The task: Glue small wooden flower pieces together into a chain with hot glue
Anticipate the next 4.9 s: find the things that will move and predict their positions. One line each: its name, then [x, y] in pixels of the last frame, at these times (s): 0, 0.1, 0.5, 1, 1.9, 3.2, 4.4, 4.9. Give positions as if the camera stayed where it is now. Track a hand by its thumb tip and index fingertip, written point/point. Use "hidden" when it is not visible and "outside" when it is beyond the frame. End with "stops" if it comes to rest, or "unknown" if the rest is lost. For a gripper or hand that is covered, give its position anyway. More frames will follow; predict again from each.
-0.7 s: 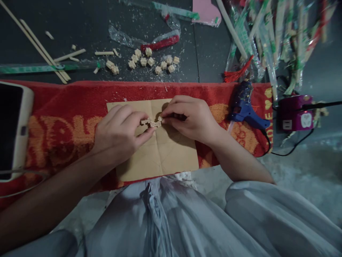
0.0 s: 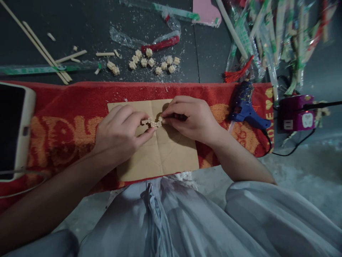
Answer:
chain of wooden flower pieces: [152, 124] [152, 123] [152, 123] [152, 124] [152, 124] [146, 121] [143, 116] [143, 115]
small wooden flower piece: [160, 119] [160, 118] [161, 118] [161, 119] [161, 119] [162, 113] [159, 110] [159, 110]
blue hot glue gun: [245, 108] [245, 108] [245, 108] [245, 108] [245, 108] [245, 108] [248, 97] [253, 96]
left hand: [150, 122]/[149, 121] [151, 122]/[148, 121] [153, 122]/[148, 121] [151, 123]/[149, 121] [151, 122]/[149, 120] [150, 122]/[144, 119] [149, 118]/[140, 113] [148, 117]/[140, 112]
right hand: [164, 117]/[158, 120] [164, 117]/[159, 121] [164, 117]/[158, 121] [163, 118]/[158, 120] [163, 118]/[158, 120] [166, 112]/[161, 110] [240, 108]/[239, 100] unknown

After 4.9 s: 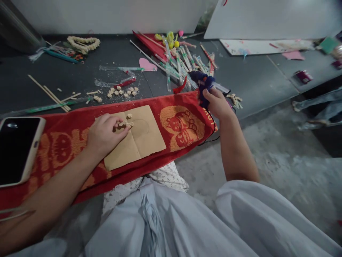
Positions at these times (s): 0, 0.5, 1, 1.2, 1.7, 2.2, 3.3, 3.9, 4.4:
blue hot glue gun: [179, 98] [163, 91] [152, 103] [151, 102] [150, 103] [151, 103] [165, 98] [169, 110] [166, 106]

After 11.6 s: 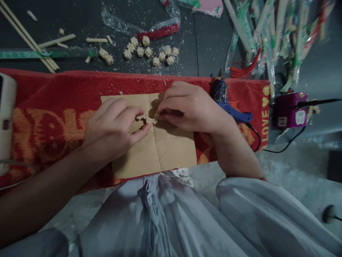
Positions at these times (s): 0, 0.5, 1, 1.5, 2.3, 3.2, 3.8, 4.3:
right hand: [160, 109]/[156, 117] [160, 111]/[154, 115] [161, 111]/[155, 113] [158, 111]/[155, 115] [161, 110]/[153, 114] [160, 112]/[153, 116] [155, 119]/[149, 114] [155, 118]/[151, 110]

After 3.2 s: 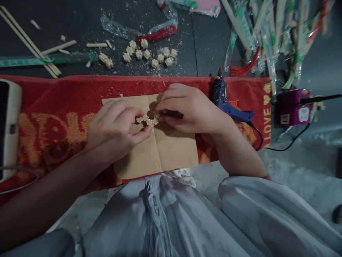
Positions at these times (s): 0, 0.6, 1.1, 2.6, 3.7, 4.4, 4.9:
right hand: [160, 113]/[153, 117] [155, 120]/[149, 115] [155, 119]/[151, 112] [153, 119]/[149, 112] [160, 113]/[156, 115] [162, 110]/[155, 114] [163, 112]/[154, 113]

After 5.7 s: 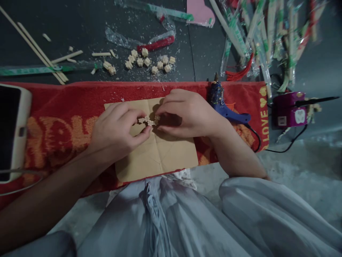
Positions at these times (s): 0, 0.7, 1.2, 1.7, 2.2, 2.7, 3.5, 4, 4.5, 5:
chain of wooden flower pieces: [148, 121] [148, 121] [148, 120] [148, 121] [148, 121] [148, 121] [148, 121] [145, 119] [144, 117] [137, 109]
small wooden flower piece: [157, 118] [157, 117] [157, 117] [157, 117] [157, 118] [158, 118] [158, 118] [155, 115] [153, 111] [147, 102]
left hand: [146, 122]/[144, 119] [147, 121]/[145, 120] [147, 120]/[145, 120] [148, 121]/[145, 118] [146, 121]/[146, 121] [147, 121]/[146, 119] [147, 121]/[146, 121] [144, 121]/[141, 119] [141, 118]/[140, 117] [137, 112]/[135, 110]
right hand: [157, 124]/[155, 119] [157, 120]/[156, 120] [157, 121]/[158, 119] [156, 121]/[158, 120] [155, 123]/[157, 118] [156, 123]/[158, 120] [156, 122]/[157, 120] [160, 115]/[156, 117] [159, 110]/[159, 117] [165, 105]/[160, 112]

